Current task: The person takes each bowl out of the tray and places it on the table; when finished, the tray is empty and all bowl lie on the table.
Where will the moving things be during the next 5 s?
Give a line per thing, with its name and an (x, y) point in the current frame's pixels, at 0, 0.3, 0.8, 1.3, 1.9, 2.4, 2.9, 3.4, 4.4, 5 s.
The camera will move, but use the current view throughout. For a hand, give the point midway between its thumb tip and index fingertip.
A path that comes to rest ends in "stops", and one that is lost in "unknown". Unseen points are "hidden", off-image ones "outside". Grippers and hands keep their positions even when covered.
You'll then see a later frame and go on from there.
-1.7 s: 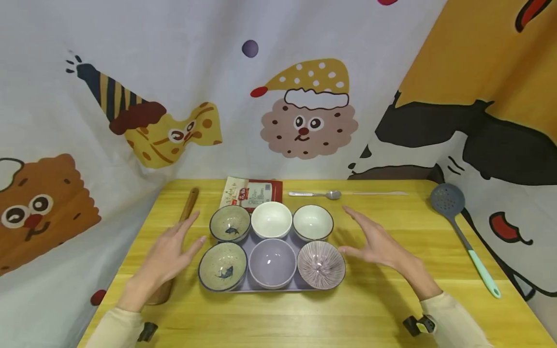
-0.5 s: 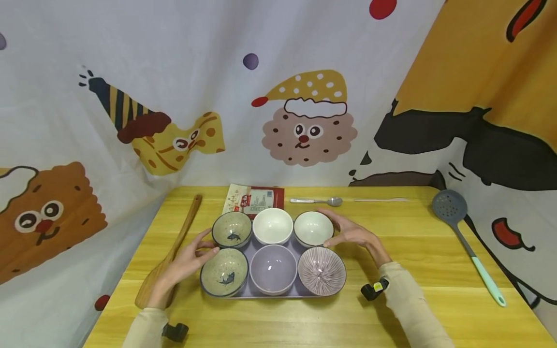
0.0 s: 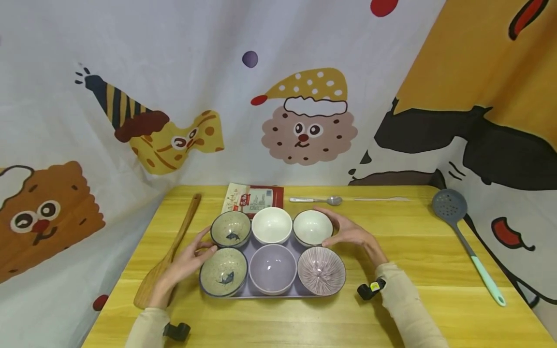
white bowl with dark rim: (312, 228) (312, 227) (318, 219) (345, 210) (391, 209) (413, 214) (420, 212) stops
right hand: (320, 226) (320, 226) (326, 219) (353, 211) (398, 211) (423, 214) (430, 212) (435, 211) (377, 225) (339, 256)

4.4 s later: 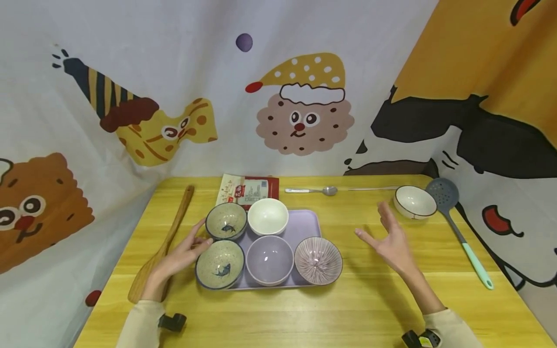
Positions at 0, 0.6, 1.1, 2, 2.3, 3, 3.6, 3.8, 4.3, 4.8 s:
pink striped bowl: (318, 261) (318, 261) (318, 260) (345, 249) (370, 246) (423, 240) (440, 242) stops
plain white bowl: (268, 217) (268, 217) (268, 217) (279, 217) (286, 218) stops
beige bowl with blue fish design: (226, 221) (226, 221) (226, 221) (237, 222) (245, 223) stops
left hand: (209, 229) (209, 229) (209, 229) (217, 229) (224, 226) (218, 222) stops
right hand: (373, 216) (336, 247) (326, 263) (351, 252) (377, 250) (430, 243) (447, 245) (451, 246) (452, 244) (444, 219)

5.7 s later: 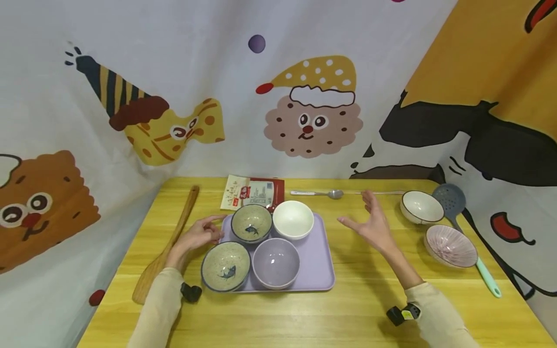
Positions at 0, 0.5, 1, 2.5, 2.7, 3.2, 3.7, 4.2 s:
plain white bowl: (293, 220) (293, 220) (293, 220) (316, 207) (325, 205) (354, 200) (378, 204) (383, 206)
right hand: (356, 204) (320, 215) (303, 222) (321, 210) (330, 208) (359, 203) (380, 205) (387, 208)

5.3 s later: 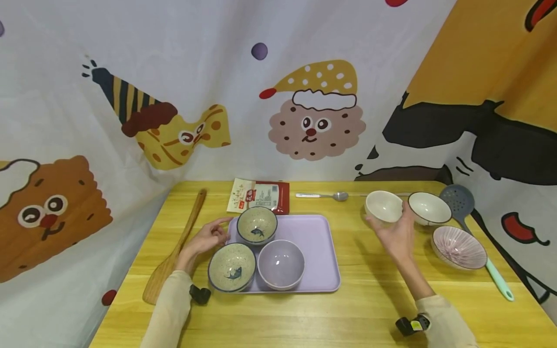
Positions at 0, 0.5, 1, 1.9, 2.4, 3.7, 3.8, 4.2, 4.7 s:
lavender bowl: (281, 265) (281, 265) (281, 265) (281, 264) (282, 264) (325, 243) (331, 242) (354, 239) (386, 243)
right hand: (389, 209) (360, 213) (321, 229) (285, 265) (288, 265) (331, 246) (337, 245) (360, 242) (393, 246)

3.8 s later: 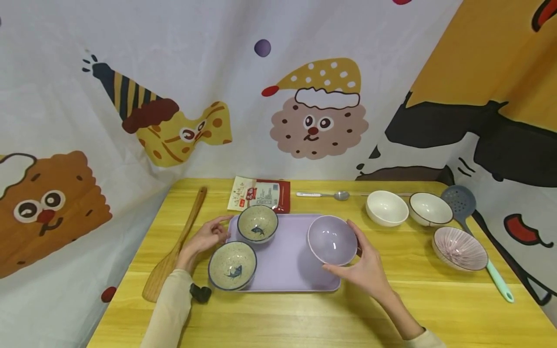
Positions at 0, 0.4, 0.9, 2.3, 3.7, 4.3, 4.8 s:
lavender bowl: (332, 242) (356, 239) (388, 243) (411, 251) stops
right hand: (339, 244) (362, 242) (394, 247) (421, 253) (360, 208) (308, 212) (279, 222)

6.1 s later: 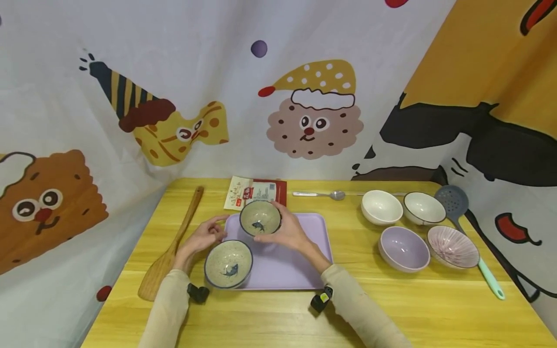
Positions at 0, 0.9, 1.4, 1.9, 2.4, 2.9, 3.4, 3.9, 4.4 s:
beige bowl with blue fish design: (260, 219) (298, 202) (316, 201) (334, 202) (339, 205) stops
right hand: (265, 219) (304, 204) (321, 203) (338, 205) (345, 206) (345, 208) (345, 208) (295, 219) (259, 240)

